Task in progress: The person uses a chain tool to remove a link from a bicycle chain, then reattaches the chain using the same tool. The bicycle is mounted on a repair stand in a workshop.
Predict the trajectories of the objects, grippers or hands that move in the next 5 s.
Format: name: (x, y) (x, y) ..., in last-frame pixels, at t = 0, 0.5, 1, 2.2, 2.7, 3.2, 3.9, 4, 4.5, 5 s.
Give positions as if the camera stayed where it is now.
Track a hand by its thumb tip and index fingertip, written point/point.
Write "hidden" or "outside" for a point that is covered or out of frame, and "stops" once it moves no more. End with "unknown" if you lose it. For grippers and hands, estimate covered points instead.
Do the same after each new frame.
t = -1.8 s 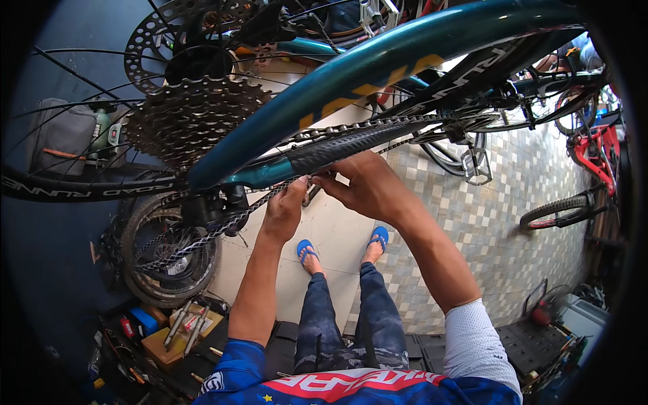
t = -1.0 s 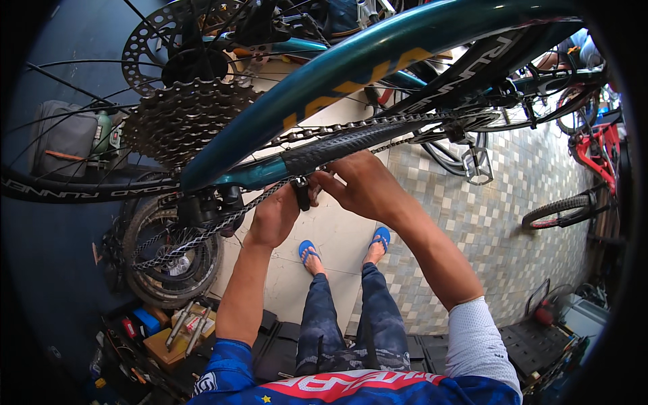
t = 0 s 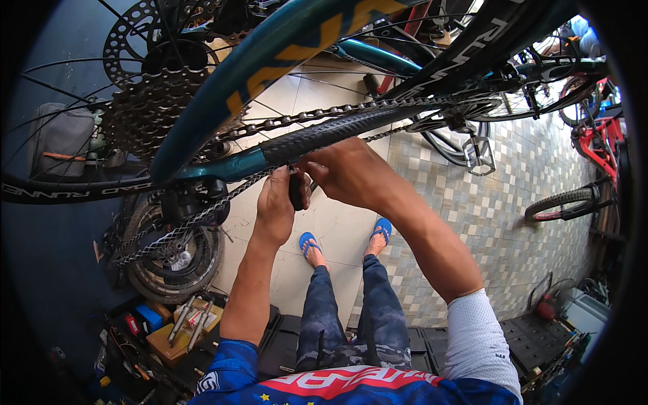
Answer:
metal chain breaker tool with black handle: (296, 187) (296, 186) (295, 189) (287, 180) (285, 176) (283, 172) (293, 173) (291, 173) (289, 184) (292, 182)
left hand: (278, 160)/(304, 172) (276, 159)/(307, 168) (276, 161)/(303, 171) (258, 165)/(266, 155) (261, 167)/(264, 161) (258, 171)/(287, 162) (277, 173)/(300, 167) (285, 177)/(300, 169) (301, 180)/(303, 161) (306, 179)/(307, 162)
right hand: (309, 167)/(302, 163) (307, 164)/(300, 160) (307, 164)/(296, 159) (307, 158)/(306, 152) (308, 165)/(308, 158) (309, 168)/(307, 160) (308, 153)/(294, 149) (311, 149)/(305, 141) (315, 156)/(309, 134) (325, 147)/(318, 132)

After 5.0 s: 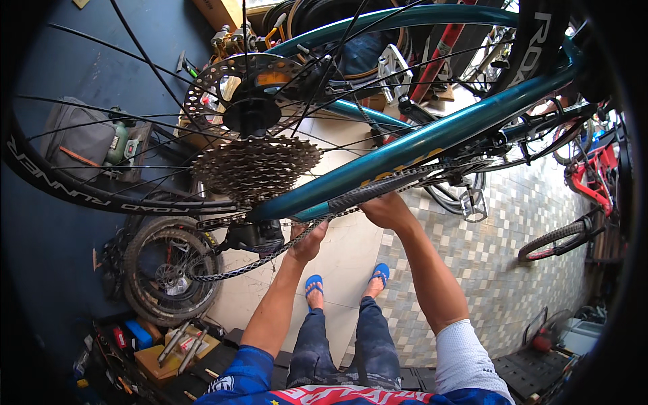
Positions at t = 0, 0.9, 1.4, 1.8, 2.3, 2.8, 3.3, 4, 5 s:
left hand: (325, 223)/(327, 208) (310, 226)/(316, 217) (318, 224)/(323, 217) (313, 216)/(324, 213) (314, 221)/(326, 218) (318, 224)/(330, 226) (339, 235)/(335, 235) (340, 230)/(328, 232) (328, 217)/(318, 222)
right hand: (348, 197)/(342, 184) (325, 220)/(323, 207) (329, 209)/(330, 200) (331, 205)/(320, 199) (338, 197)/(334, 185) (333, 201)/(317, 184) (316, 197)/(297, 185) (286, 184)/(299, 203) (302, 211)/(297, 194)

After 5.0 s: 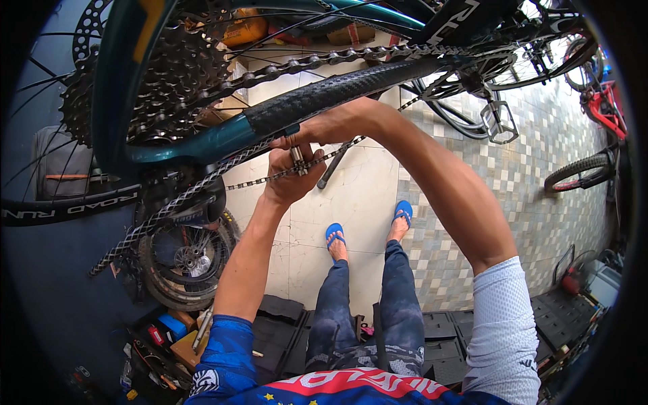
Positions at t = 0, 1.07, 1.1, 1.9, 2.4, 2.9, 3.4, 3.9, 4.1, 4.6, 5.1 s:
left hand: (320, 157)/(308, 165) (315, 160)/(310, 145) (315, 160)/(309, 145) (331, 159)/(324, 172) (331, 152)/(319, 175) (342, 147)/(330, 168) (335, 165)/(326, 176) (328, 169)/(316, 181) (322, 168)/(311, 177) (312, 152)/(302, 160) (312, 149)/(304, 150)
right hand: (272, 154)/(271, 136) (282, 154)/(285, 134) (283, 154)/(285, 135) (287, 126)/(282, 142) (280, 118)/(274, 131) (287, 119)/(285, 143) (286, 127)/(294, 140) (277, 146)/(298, 141) (280, 150)/(301, 135) (293, 136)/(288, 121) (307, 129)/(305, 122)

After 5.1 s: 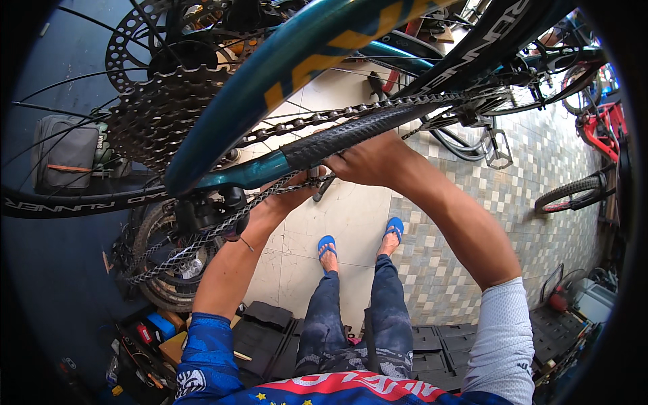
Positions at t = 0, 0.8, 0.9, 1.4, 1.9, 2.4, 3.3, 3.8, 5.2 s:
silver bicycle chain: (315, 181) (312, 184) (312, 183) (298, 188) (323, 183) (312, 188) (314, 180) (305, 179) (307, 172)
left hand: (317, 167)/(309, 168) (320, 169)/(310, 162) (320, 172)/(311, 162) (318, 171)/(313, 158) (323, 166)/(322, 151) (333, 172)/(334, 146) (335, 164)/(332, 152) (313, 164)/(318, 151) (315, 164)/(304, 150)
right hand: (317, 151)/(315, 145) (315, 150)/(319, 144) (316, 150)/(317, 145) (302, 168)/(299, 156) (352, 182)/(317, 162) (324, 185)/(314, 162) (307, 160)/(300, 135) (304, 158)/(311, 146) (306, 145)/(313, 142)

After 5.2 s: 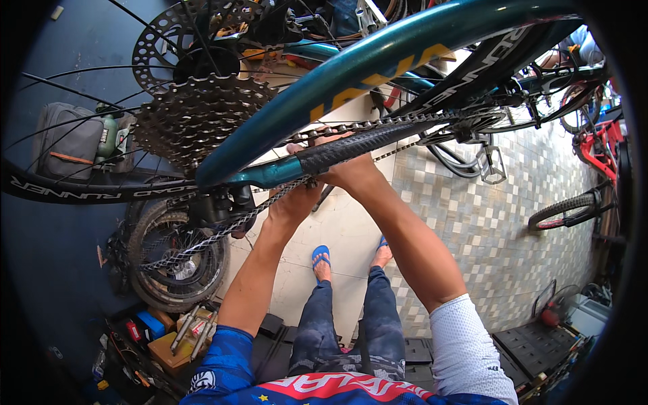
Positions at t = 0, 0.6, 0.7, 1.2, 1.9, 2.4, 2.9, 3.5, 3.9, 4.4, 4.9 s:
metal chain breaker tool with black handle: (310, 180) (316, 187) (315, 187) (310, 187) (311, 189) (316, 190) hidden hidden hidden (310, 233) (318, 247)
silver bicycle chain: (310, 180) (317, 189) (316, 188) (311, 187) (310, 191) (316, 191) (311, 194) (320, 197) (318, 196) (312, 196) (303, 183)
left hand: (318, 173)/(308, 160) (330, 185)/(320, 193) (331, 183)/(321, 193) (326, 177)/(319, 180) (324, 182)/(320, 161) (328, 178)/(325, 167) (325, 177)/(316, 158) (322, 184)/(317, 167) (329, 198)/(326, 185) (325, 228)/(319, 243) (334, 259)/(320, 261)
right hand: (310, 155)/(317, 152) (317, 163)/(299, 148) (318, 160)/(299, 145) (341, 154)/(345, 142) (307, 165)/(305, 151) (316, 168)/(315, 157) (331, 172)/(329, 173) (330, 182)/(332, 171) (295, 189)/(292, 193) (276, 194)/(273, 182) (356, 211)/(362, 190)

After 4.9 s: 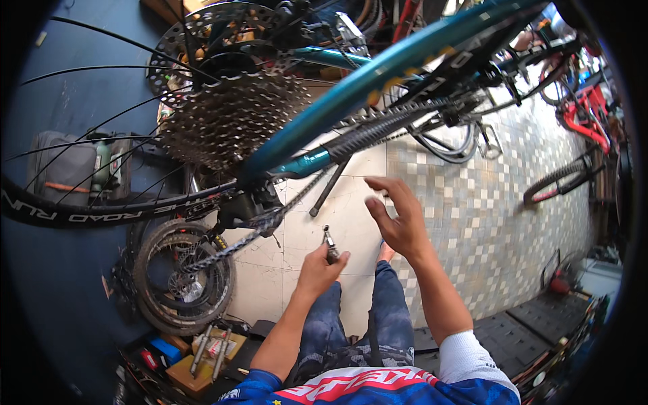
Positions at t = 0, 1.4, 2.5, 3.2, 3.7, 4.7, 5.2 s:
metal chain breaker tool with black handle: (330, 246) (366, 376) hidden hidden hidden hidden hidden
silver bicycle chain: (314, 182) hidden hidden (324, 159) (328, 177) stops
yellow-handled pliers: hidden hidden outside outside (336, 227) (322, 218) (323, 215)
left hand: (348, 255)/(334, 260) (316, 138)/(308, 127) (334, 131)/(327, 115) (326, 160)/(330, 157) (318, 182)/(319, 176) (318, 184)/(315, 182) (319, 182)/(313, 182)
right hand: (368, 202)/(371, 181) (369, 384)/(377, 374) outside outside (324, 241)/(329, 225) (312, 230)/(319, 210) (316, 228)/(315, 214)

